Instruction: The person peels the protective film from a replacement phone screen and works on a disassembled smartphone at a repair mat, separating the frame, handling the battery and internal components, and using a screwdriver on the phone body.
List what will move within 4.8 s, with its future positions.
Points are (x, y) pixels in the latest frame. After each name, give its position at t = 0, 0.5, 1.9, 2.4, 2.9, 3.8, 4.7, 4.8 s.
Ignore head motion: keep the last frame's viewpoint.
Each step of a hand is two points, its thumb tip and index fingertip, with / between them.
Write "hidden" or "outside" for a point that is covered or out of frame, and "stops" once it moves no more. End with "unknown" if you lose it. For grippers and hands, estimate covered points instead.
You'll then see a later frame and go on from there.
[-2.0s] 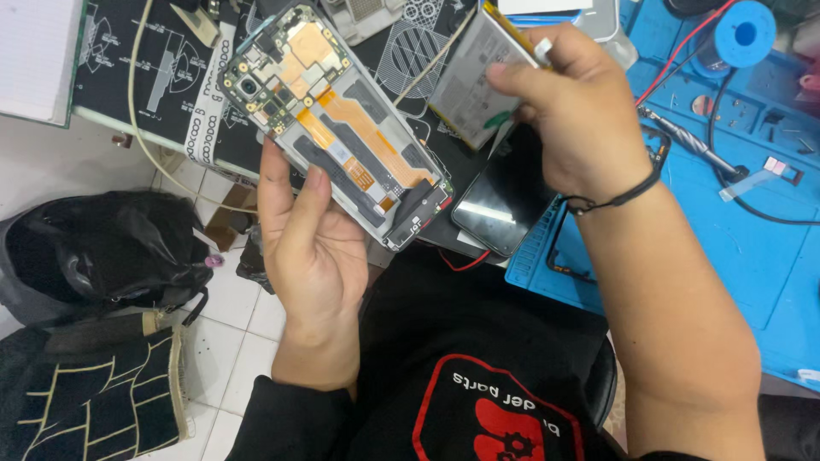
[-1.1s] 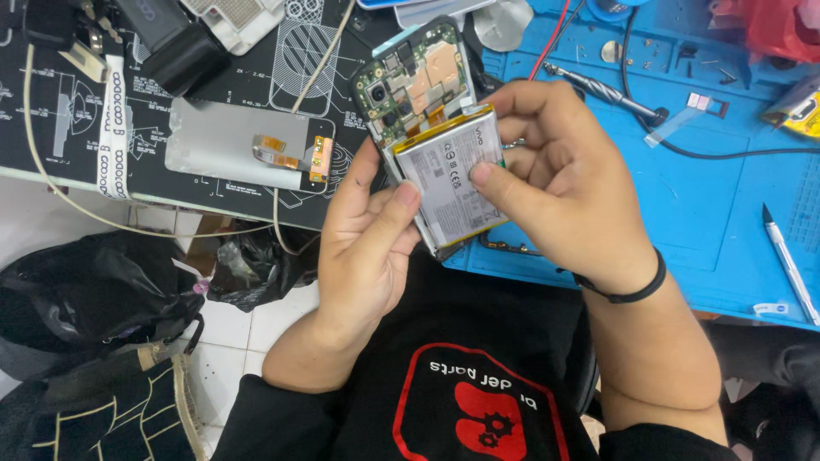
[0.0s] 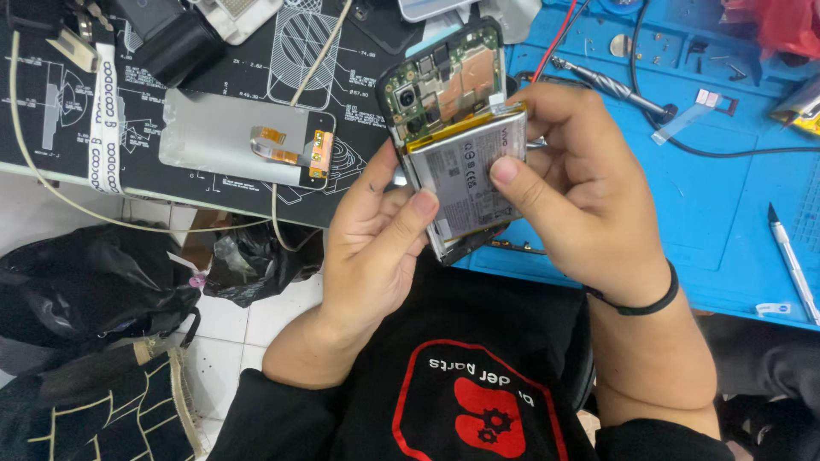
opened smartphone body with new screen: (448, 138) (438, 135) (482, 150) (479, 149) (466, 139) (497, 162) (578, 259) (580, 260)
silver phone battery: (471, 174) (479, 284) (502, 202) (492, 191) (478, 186) (498, 203) (563, 287) (564, 288)
left hand: (421, 206)/(407, 136) (407, 193)/(392, 125) (452, 212)/(440, 140) (446, 210)/(430, 145) (440, 199)/(413, 125) (482, 206)/(457, 125) (531, 301)/(540, 220) (532, 303)/(542, 223)
right hand: (507, 169)/(513, 107) (505, 285)/(488, 263) (527, 180)/(556, 148) (500, 197)/(547, 129) (495, 212)/(533, 148) (531, 243)/(538, 207) (615, 269)/(619, 244) (617, 269)/(619, 243)

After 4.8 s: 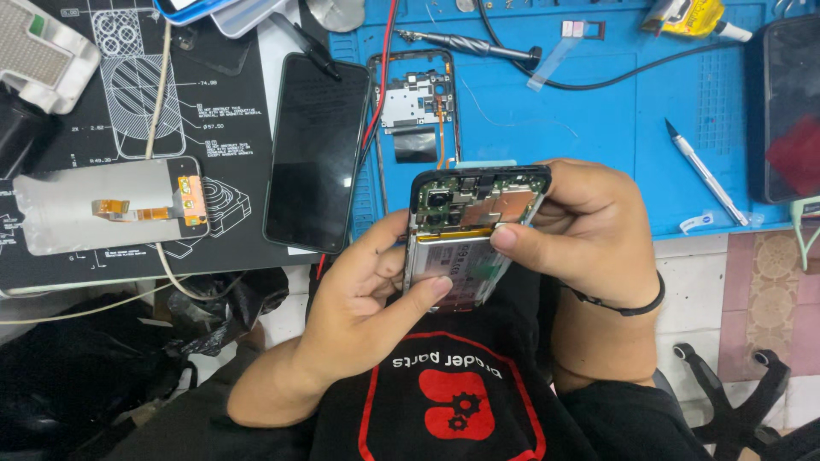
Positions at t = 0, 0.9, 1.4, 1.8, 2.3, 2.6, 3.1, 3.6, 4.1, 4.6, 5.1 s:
opened smartphone body with new screen: (469, 236) (498, 236) (496, 180) (550, 172) (527, 180) (525, 194) (587, 179) (565, 178) (580, 123) stops
silver phone battery: (460, 268) (483, 266) (501, 218) (554, 210) (532, 219) (526, 232) (587, 200) (568, 197) (572, 189) stops
dark blue phone frame: (415, 134) (415, 134) (415, 134) (415, 134) (415, 134) (415, 134) (415, 134) (415, 134) (415, 134) (458, 204) (463, 193)
black and silver motherboard cover plate: (413, 113) (413, 113) (413, 113) (413, 113) (413, 113) (413, 113) (413, 113) (413, 113) (413, 113) (448, 167) (461, 155)
left hand: (437, 290)/(427, 208) (461, 289)/(458, 212) (492, 248)/(458, 156) (518, 269)/(503, 174) (517, 219)/(502, 147) (520, 232)/(506, 149) (428, 276)/(408, 269) (427, 365)/(407, 341) (382, 297)/(376, 266) (412, 193)/(458, 161) (421, 181)/(473, 155)
right hand: (502, 236)/(499, 209) (522, 240)/(529, 218) (531, 240)/(540, 172) (520, 272)/(571, 159) (573, 234)/(572, 180) (560, 231)/(553, 214) (624, 192)/(617, 187) (589, 178)/(607, 166) (463, 199)/(474, 173) (514, 253)/(520, 225) (473, 198)/(468, 102)

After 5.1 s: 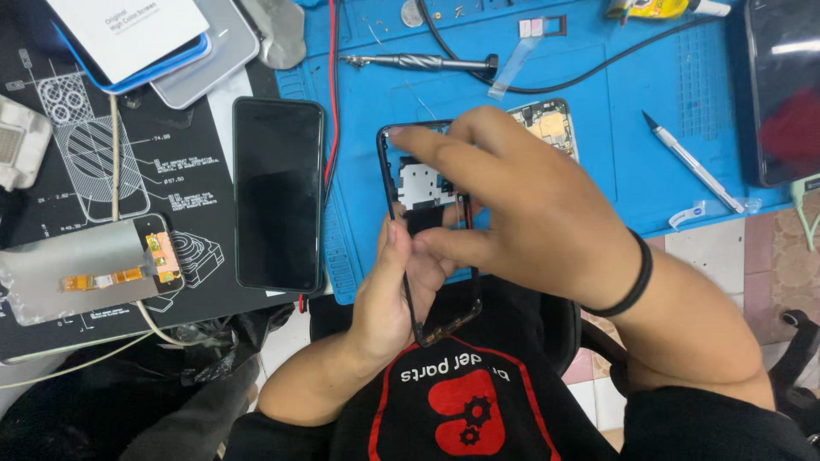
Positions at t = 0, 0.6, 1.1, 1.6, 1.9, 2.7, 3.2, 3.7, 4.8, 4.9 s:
dark blue phone frame: (430, 230) (437, 225) (468, 226) (495, 227) (510, 229) (495, 201) (497, 194) (496, 194) (487, 207) (487, 209)
black and silver motherboard cover plate: (425, 190) (534, 143) (620, 145) (624, 135) (624, 135) (624, 135) (624, 135) (624, 135) (622, 146) (629, 151)
silver craft knife: (692, 161) (702, 127) (713, 90) (727, 102) stops
left hand: (386, 223)/(440, 186) (418, 223)/(428, 163) (464, 244)/(485, 219) (506, 267)/(507, 219) (524, 258)/(477, 181) (515, 240)/(464, 156) (520, 240)/(469, 154) (521, 243)/(467, 154) (509, 236)/(462, 154) (510, 237)/(464, 156)
right hand: (438, 240)/(416, 150) (578, 136)/(593, 97) (640, 143)/(656, 136) (517, 194)/(530, 169) (523, 186)/(537, 154) (517, 174)/(526, 147) (520, 174)/(523, 145) (528, 182)/(519, 150) (629, 176)/(657, 118) (636, 167)/(662, 120)

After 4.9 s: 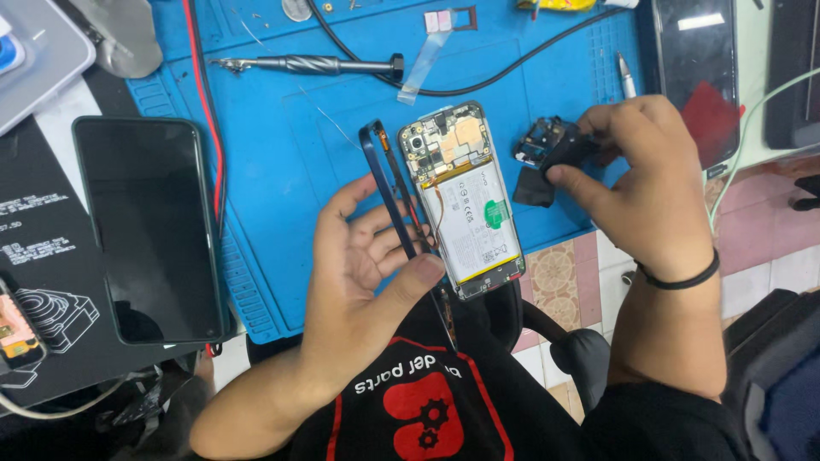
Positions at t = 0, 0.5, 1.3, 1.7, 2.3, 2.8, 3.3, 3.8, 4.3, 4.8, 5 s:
silver phone battery: (470, 222) (470, 222) (470, 222) (470, 222) (470, 222) (470, 222) (462, 228) (476, 230) (475, 241) (465, 245) hidden
dark blue phone frame: (409, 233) (415, 236) (419, 231) (430, 209) (431, 207) (429, 200) (414, 220) (411, 222) (443, 210) (469, 210) (468, 210)
black and silver motherboard cover plate: (551, 154) (454, 157) (445, 156) (448, 154) (450, 153) (453, 150) (451, 149) (449, 154) (471, 153) (457, 148) (449, 145)
left hand: (433, 266)/(377, 175) (438, 265)/(378, 174) (438, 261)/(367, 161) (450, 250)/(354, 136) (455, 237)/(337, 134) (450, 239)/(338, 133) (434, 249)/(331, 152) (433, 255)/(340, 146) (478, 288)/(400, 146) (516, 279)/(472, 152) (510, 280)/(473, 162)
right hand: (559, 171)/(580, 124) (472, 124)/(462, 108) (459, 121)/(475, 110) (462, 122)/(474, 111) (500, 145)/(473, 111) (511, 151)/(483, 118) (473, 174)/(524, 99) (474, 144)/(487, 144) (487, 155)/(510, 150) (535, 137)/(487, 133) (526, 148)/(480, 138)

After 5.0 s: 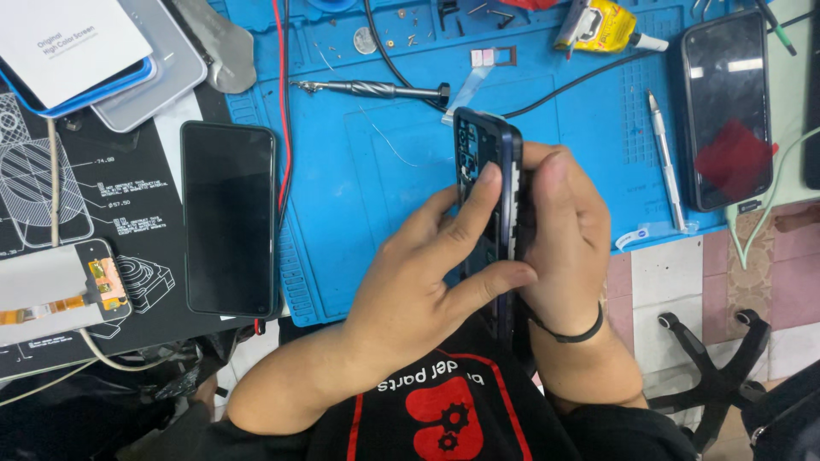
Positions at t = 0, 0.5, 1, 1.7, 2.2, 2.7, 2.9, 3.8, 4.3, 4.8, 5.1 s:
opened smartphone body with new screen: (493, 215) (472, 206) (378, 188) (371, 203) (408, 241) (424, 263) (446, 260) (403, 242) (363, 210) stops
dark blue phone frame: (491, 218) (467, 206) (379, 191) (374, 206) (410, 242) (427, 262) (448, 260) (403, 244) (362, 211) (363, 218) (359, 218)
left hand: (525, 284)/(497, 175) (480, 275)/(442, 168) (377, 221)/(312, 129) (389, 239)/(315, 128) (415, 275)/(379, 159) (413, 302)/(392, 207) (417, 295)/(405, 228) (401, 277)/(362, 163) (374, 235)/(304, 124) (378, 249)/(306, 136) (377, 250)/(301, 135)
right hand: (546, 166)/(506, 156) (490, 164)/(493, 119) (438, 238)/(443, 196) (404, 269)/(461, 279) (444, 228)/(501, 241) (451, 267)/(501, 233) (464, 291)/(487, 224) (426, 257)/(492, 262) (392, 258)/(442, 261) (406, 258)/(437, 228) (402, 262)/(432, 228)

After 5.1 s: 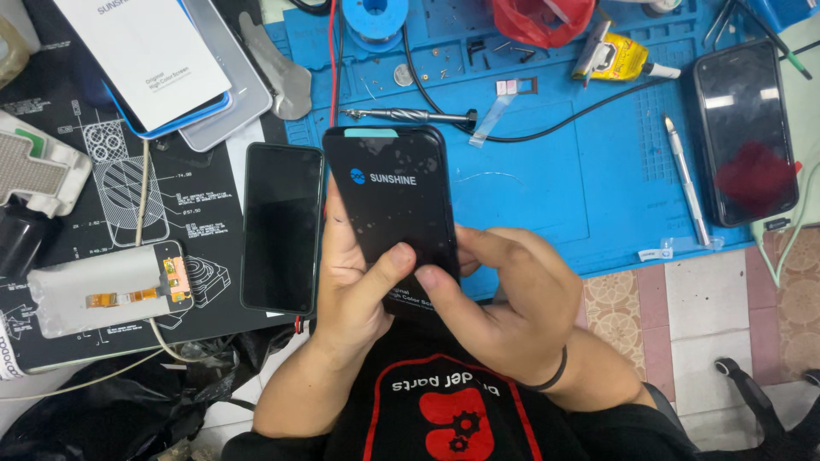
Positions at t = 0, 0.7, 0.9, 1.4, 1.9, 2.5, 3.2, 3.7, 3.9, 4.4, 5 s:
left hand: (411, 248)/(348, 150) (408, 232)/(343, 150) stops
right hand: (433, 260)/(461, 228) (439, 264)/(455, 224) (437, 272)/(455, 227) (443, 271)/(458, 228) (445, 264)/(457, 226) (442, 267)/(453, 230) (445, 265)/(454, 230) stops

